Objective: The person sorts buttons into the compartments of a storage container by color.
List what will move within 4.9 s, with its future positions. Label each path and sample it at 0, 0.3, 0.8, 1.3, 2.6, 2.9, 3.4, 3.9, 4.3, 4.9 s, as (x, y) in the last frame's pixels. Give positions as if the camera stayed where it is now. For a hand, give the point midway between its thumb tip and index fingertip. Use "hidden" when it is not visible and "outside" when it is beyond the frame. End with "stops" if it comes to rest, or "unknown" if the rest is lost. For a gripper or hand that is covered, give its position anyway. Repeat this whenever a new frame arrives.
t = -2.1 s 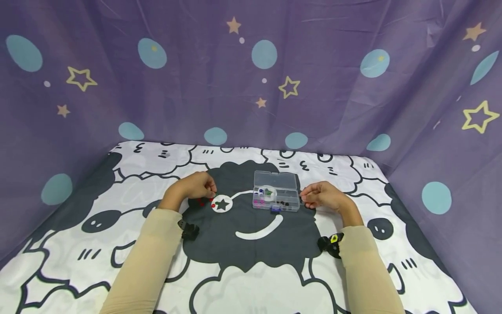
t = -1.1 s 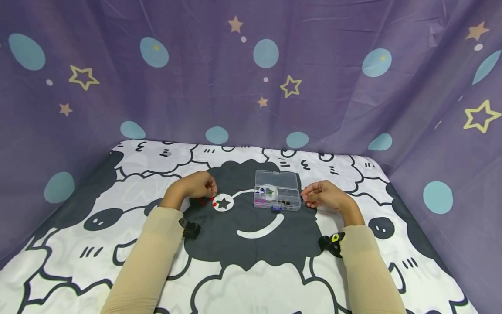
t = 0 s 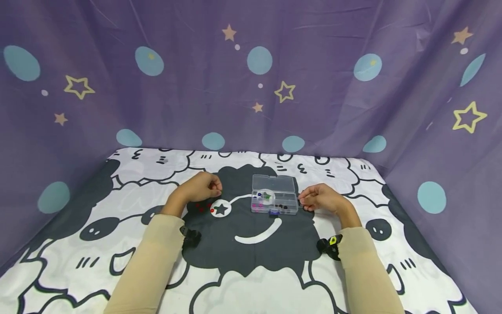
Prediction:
small blue button: (221, 192) (228, 192) (243, 190) (256, 189) (257, 192) stops
left hand: (215, 193) (222, 192) (236, 191) (249, 189) (249, 192) (239, 194) (224, 198) (208, 199) (207, 207) (207, 206)

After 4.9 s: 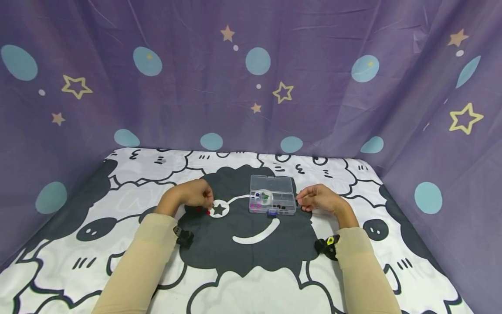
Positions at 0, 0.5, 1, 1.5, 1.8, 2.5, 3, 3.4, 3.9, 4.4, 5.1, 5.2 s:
small green button: (212, 206) (216, 198) (228, 193) (241, 191) (250, 190) (262, 192) (264, 197) stops
left hand: (205, 206) (208, 197) (220, 192) (234, 190) (242, 190) (254, 193) (254, 192) (240, 191) (220, 193) (198, 198) (188, 206) (188, 206)

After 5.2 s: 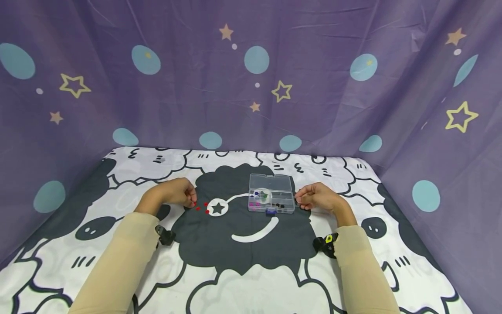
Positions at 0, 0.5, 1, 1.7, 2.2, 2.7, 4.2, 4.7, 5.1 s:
small red button: (195, 203) (193, 204) (192, 202) (198, 198) (212, 193) (227, 190) (268, 191) (273, 192) (273, 199)
left hand: (187, 205) (186, 205) (185, 203) (191, 198) (205, 193) (220, 191) (260, 193) (265, 193) (264, 193)

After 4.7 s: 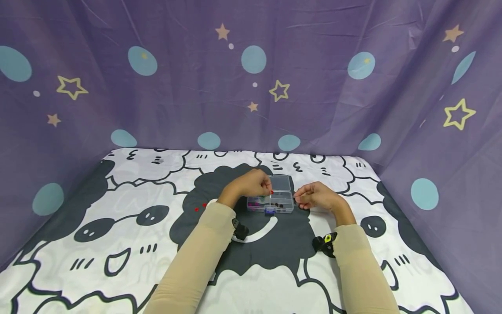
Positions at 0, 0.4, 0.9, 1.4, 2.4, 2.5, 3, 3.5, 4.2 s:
small red button: (205, 205) (205, 205) (205, 205) (205, 205) (205, 205) (205, 205) (204, 204) (204, 203) (211, 196)
left hand: (263, 193) (263, 193) (250, 190) (230, 191) (199, 202) (198, 204) (196, 206) (196, 204) (203, 196)

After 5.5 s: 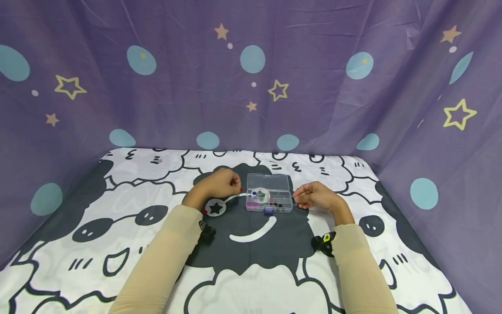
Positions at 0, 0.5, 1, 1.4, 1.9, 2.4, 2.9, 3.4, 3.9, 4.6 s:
small red button: (239, 191) (250, 189) (260, 190) (267, 191) (271, 196) (274, 199) stops
left hand: (232, 191) (242, 191) (251, 192) (258, 193) (263, 194) (256, 193) (238, 195) (214, 198) (195, 202) (188, 209)

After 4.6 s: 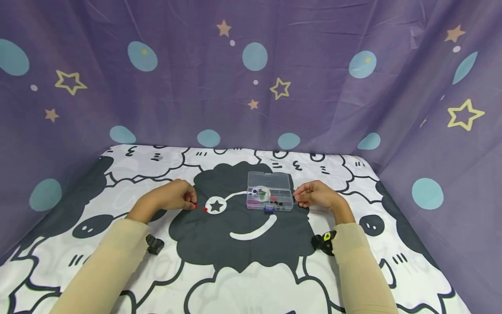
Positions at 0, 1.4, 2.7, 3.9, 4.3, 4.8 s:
small red button: (195, 207) (196, 206) (216, 194) (244, 192) (254, 191) (265, 191)
left hand: (188, 207) (186, 207) (208, 193) (237, 190) (246, 190) (256, 191)

